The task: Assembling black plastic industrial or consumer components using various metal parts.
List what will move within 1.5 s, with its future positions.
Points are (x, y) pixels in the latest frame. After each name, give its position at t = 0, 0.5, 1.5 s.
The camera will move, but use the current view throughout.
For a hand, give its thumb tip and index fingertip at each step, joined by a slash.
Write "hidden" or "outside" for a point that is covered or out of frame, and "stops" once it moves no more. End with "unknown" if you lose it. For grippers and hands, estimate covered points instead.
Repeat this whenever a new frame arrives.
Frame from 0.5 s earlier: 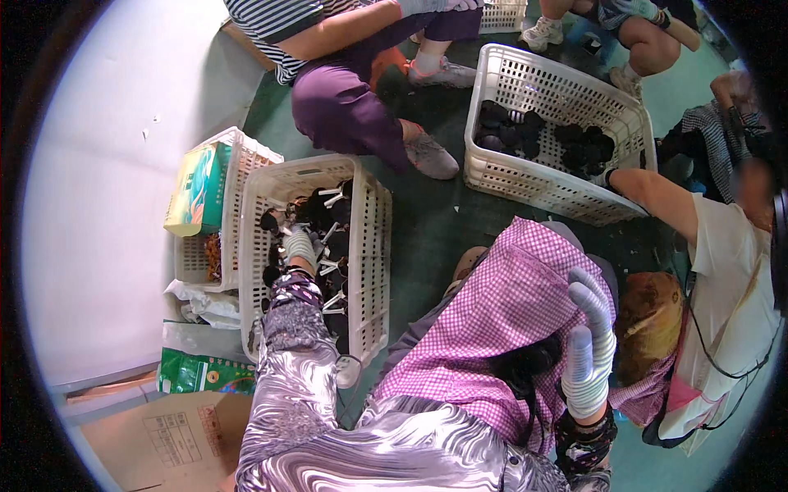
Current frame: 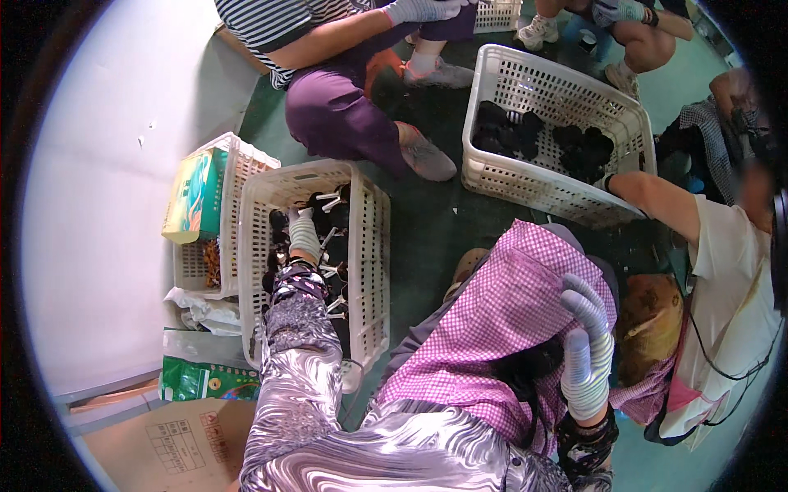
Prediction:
left hand: (312, 212)/(305, 202) (498, 303)/(524, 283) (525, 349)/(543, 349)
right hand: (576, 331)/(570, 297) (646, 292)/(638, 268) (556, 266)/(552, 259)

